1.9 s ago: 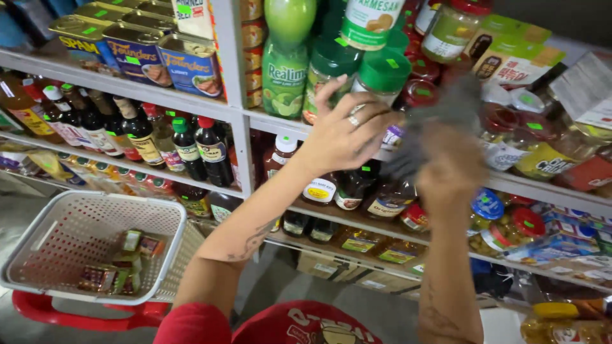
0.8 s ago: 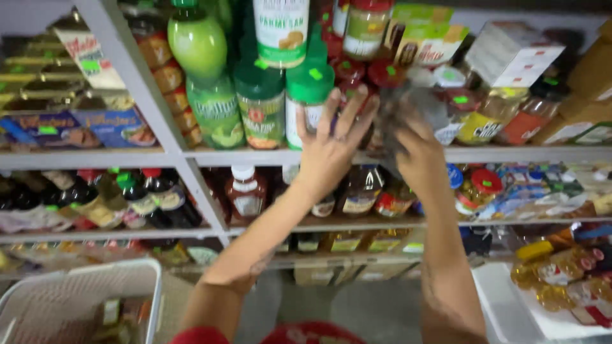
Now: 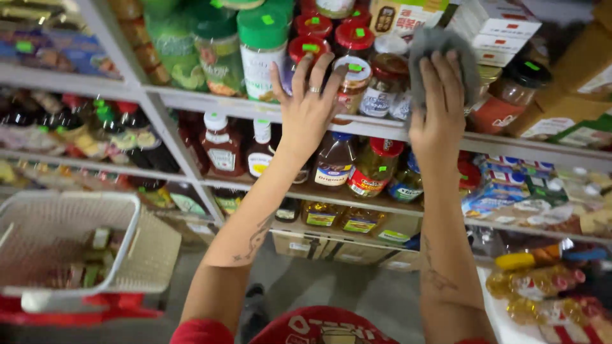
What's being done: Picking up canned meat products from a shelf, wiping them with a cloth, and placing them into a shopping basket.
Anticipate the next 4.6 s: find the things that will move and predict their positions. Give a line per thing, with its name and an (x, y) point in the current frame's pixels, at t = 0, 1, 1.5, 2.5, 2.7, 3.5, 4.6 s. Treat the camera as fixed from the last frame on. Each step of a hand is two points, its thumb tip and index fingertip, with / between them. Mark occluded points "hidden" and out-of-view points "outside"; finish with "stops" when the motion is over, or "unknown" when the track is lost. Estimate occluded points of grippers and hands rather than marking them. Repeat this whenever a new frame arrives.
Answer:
grey cloth: (444, 62) (415, 63) (431, 66) (406, 86) (433, 91) (526, 97) (514, 88)
left hand: (342, 106)/(341, 63) (407, 112)/(394, 89) (358, 90)/(361, 59) (345, 102)/(354, 56) (368, 101)/(381, 54) (477, 101)/(498, 82) (407, 97)/(409, 51)
right hand: (416, 104)/(417, 66) (393, 48)/(383, 32) (407, 60)/(399, 33) (409, 112)/(388, 93) (429, 102)/(419, 71) (514, 128)/(507, 107) (492, 132)/(496, 96)

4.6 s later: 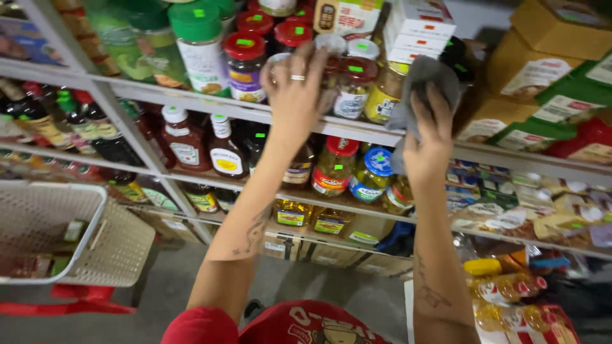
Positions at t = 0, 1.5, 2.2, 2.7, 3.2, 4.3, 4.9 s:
grey cloth: (426, 91) outside outside outside hidden hidden outside
left hand: (333, 94)/(324, 47) outside outside outside outside outside outside
right hand: (411, 134)/(407, 98) outside outside outside outside outside outside

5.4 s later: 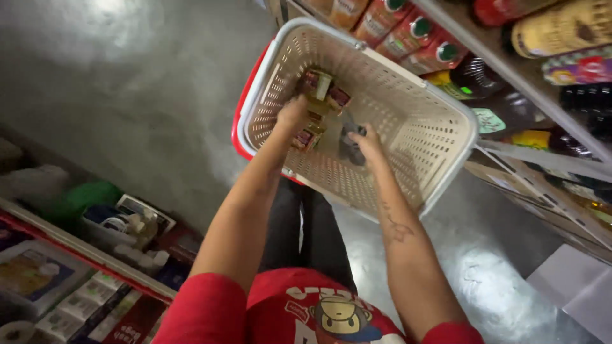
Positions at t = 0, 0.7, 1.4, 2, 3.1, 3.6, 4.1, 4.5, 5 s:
grey cloth: (352, 141) (352, 133) (491, 155) (559, 139) (524, 152) (537, 184) (571, 148) (535, 151) (502, 165)
orange and purple Prem meat can with gold lid: hidden (330, 111) (437, 127) (502, 115) (502, 123) (538, 156) (521, 140) (567, 169) (596, 125)
left hand: (310, 120)/(307, 105) (331, 128)/(318, 96) (440, 163)/(442, 97) (573, 159)/(498, 63) (497, 115)/(484, 40) (539, 208)/(572, 66) (569, 103)/(586, 70) (592, 172)/(585, 132) (593, 161)/(576, 102)
right hand: (348, 135)/(362, 128) (372, 120)/(369, 117) (528, 135)/(544, 133) (568, 156)/(607, 117) (575, 116)/(568, 84) (592, 141)/(597, 101) (529, 166)/outside (588, 147)/(575, 122) outside/(590, 134)

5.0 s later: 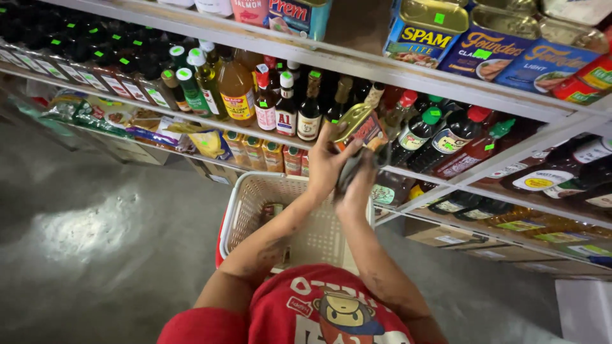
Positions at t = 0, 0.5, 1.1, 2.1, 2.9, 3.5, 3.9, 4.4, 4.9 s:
grey cloth: (356, 167) (400, 130) (357, 133) (377, 124) (383, 162) (372, 176) (392, 128) (412, 146) (364, 137)
orange and purple Prem meat can with gold lid: (359, 132) (361, 135) (351, 152) (349, 152) (372, 151) (363, 145) (369, 155) (334, 141) (336, 156)
left hand: (368, 143)/(348, 129) (370, 156)/(354, 136) (352, 175)/(358, 161) (354, 149)/(346, 123) (375, 165)/(371, 120) (361, 136)/(347, 98) (367, 167)/(363, 119) (297, 121)/(328, 122) (312, 126)/(342, 126)
right hand: (391, 142)/(381, 138) (405, 123)/(422, 125) (352, 129)/(364, 123) (378, 146)/(373, 139) (394, 154)/(392, 144) (394, 154)/(376, 144) (389, 144)/(378, 137) (400, 131)/(413, 130) (363, 138)/(364, 142)

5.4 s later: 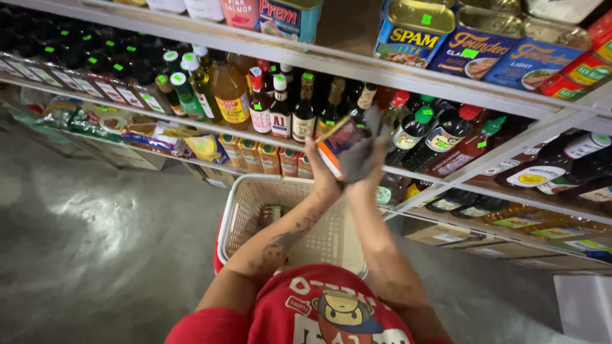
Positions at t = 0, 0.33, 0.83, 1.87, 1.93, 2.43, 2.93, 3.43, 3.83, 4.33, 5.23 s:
grey cloth: (363, 151) (387, 141) (381, 148) (385, 159) (387, 154) (380, 163) (423, 133) (394, 141) (403, 142) (401, 139) (371, 133)
orange and purple Prem meat can with gold lid: (338, 146) (351, 143) (352, 146) (359, 159) (360, 160) (358, 148) (358, 152) (351, 140) (355, 150) (365, 154) hidden
left hand: (301, 133)/(337, 126) (356, 156)/(346, 139) (359, 160)/(349, 153) (369, 171)/(357, 121) (366, 172)/(360, 123) (353, 146)/(349, 141) (366, 177)/(354, 141) (343, 138)/(338, 135) (334, 136)/(338, 139) (361, 146)/(354, 138) (362, 167)/(359, 140)
right hand: (388, 132)/(371, 138) (385, 128)/(388, 127) (376, 123)/(402, 114) (392, 135)/(385, 129) (391, 129)/(392, 125) (382, 124)/(391, 127) (415, 121)/(441, 118) (394, 126)/(409, 119) (406, 133)/(408, 133) (385, 151)/(403, 139) (349, 149)/(360, 123)

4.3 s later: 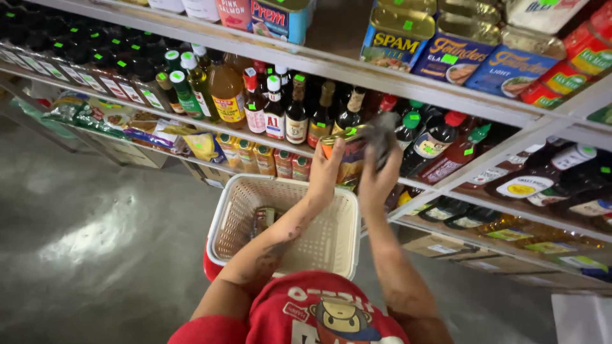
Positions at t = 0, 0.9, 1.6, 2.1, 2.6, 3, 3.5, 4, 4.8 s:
grey cloth: (381, 139) (347, 130) (367, 127) (344, 50) (358, 45) (343, 73) (346, 74) (351, 110) (305, 222)
orange and purple Prem meat can with gold lid: (347, 153) hidden (317, 92) (327, 10) (321, 21) (318, 24) (315, 20) hidden hidden
left hand: (342, 144)/(338, 137) (343, 165)/(340, 138) (325, 123)/(310, 82) (322, 44)/outside (318, 43)/outside (307, 27)/(302, 4) (301, 16)/(298, 3) (303, 105)/(306, 84) (298, 217)/(290, 210)
right hand: (365, 149)/(382, 138) (326, 144)/(338, 119) (362, 126)/(377, 92) (338, 47)/(354, 9) (361, 46)/(361, 33) (346, 79)/(340, 24) (347, 78)/(343, 22) (355, 108)/(355, 85) (305, 213)/(307, 214)

